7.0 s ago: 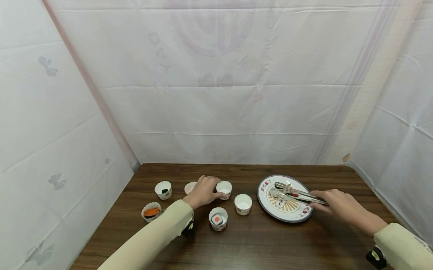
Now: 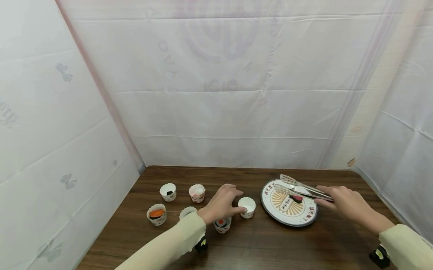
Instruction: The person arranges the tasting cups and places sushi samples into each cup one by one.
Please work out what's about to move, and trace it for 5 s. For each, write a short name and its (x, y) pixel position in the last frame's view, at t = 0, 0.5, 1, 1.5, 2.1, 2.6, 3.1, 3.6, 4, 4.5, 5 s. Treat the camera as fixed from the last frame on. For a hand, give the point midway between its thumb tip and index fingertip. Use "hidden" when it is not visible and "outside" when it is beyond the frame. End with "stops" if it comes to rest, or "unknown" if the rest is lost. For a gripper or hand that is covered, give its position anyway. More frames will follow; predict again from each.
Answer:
metal serving tongs: (305, 191) (316, 196) (317, 200) (320, 203) (322, 204) (322, 204) (324, 203) (321, 199) (313, 197) (300, 199) (285, 199)
red-topped sushi piece: (296, 198) (296, 198) (298, 195) (298, 194) (298, 195) (298, 195) (298, 195) (295, 194) (286, 192) (272, 196) (258, 197)
right hand: (311, 196) (321, 202) (325, 207) (330, 210) (331, 213) (332, 213) (333, 213) (332, 209) (325, 205) (307, 204) (293, 202)

